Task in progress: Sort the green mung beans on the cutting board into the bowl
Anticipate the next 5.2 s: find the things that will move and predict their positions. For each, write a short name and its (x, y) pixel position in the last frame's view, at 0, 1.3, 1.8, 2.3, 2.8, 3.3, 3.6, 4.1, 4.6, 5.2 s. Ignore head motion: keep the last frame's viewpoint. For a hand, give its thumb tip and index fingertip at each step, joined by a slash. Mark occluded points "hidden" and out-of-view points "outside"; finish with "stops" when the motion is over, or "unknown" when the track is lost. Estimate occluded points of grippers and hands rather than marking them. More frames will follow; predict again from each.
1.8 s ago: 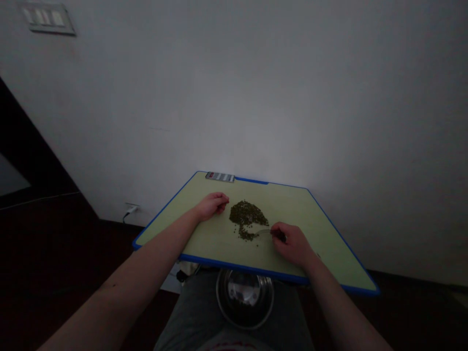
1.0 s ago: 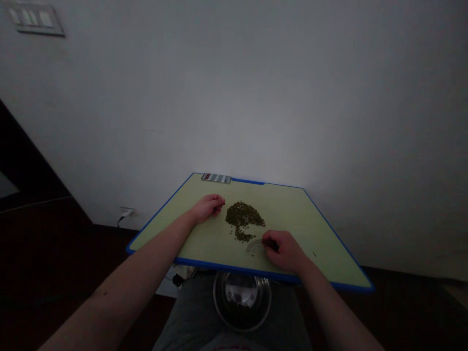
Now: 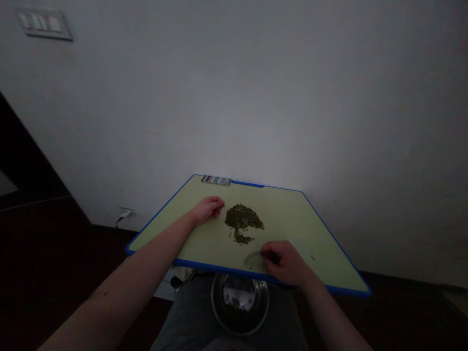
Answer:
small dark-handled knife: (260, 253) (268, 231) (263, 237) (262, 249) (261, 252) (261, 245) (258, 251) (259, 254) (268, 230) (267, 233)
right hand: (271, 263)/(264, 261) (275, 239)/(269, 234) (272, 246)/(266, 243) (272, 261)/(265, 258) (271, 263)/(263, 259) (269, 255)/(261, 251) (267, 259)/(256, 250) (268, 265)/(258, 258) (274, 237)/(268, 231) (274, 243)/(269, 238)

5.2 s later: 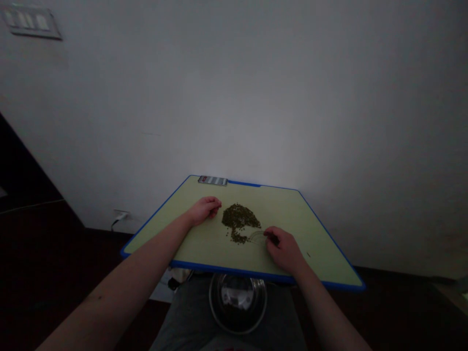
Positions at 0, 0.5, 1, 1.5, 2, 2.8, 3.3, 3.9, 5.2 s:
small dark-handled knife: (263, 232) (261, 236) (263, 238) (258, 247) (260, 252) (263, 237) (259, 239) (255, 246) (253, 251)
right hand: (270, 241)/(265, 237) (270, 245)/(263, 242) (271, 247)/(265, 244) (268, 258)/(261, 254) (271, 262)/(264, 260) (271, 246)/(265, 242) (266, 247)/(259, 242) (265, 257)/(255, 251) (260, 261)/(251, 252)

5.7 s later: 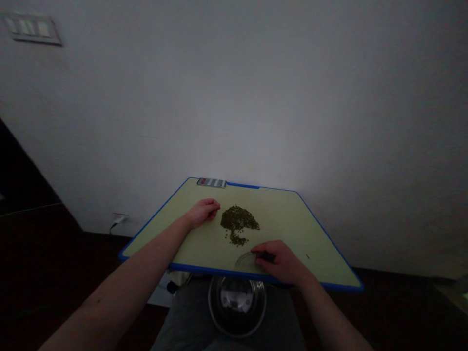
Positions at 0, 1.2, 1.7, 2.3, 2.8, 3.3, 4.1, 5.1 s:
small dark-handled knife: (252, 252) (256, 241) (253, 249) (254, 254) (257, 240) (252, 246) (253, 253) (255, 238)
right hand: (261, 261)/(252, 252) (262, 249)/(256, 243) (261, 258)/(252, 251) (261, 263)/(253, 257) (265, 250)/(258, 244) (258, 254)/(250, 246) (261, 263)/(253, 256) (262, 248)/(256, 240)

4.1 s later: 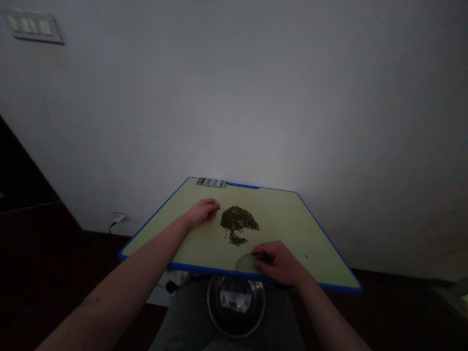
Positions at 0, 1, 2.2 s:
small dark-handled knife: (252, 253) (255, 238) (249, 249)
right hand: (260, 263)/(252, 256) (262, 248)/(255, 241) (257, 258)/(247, 249)

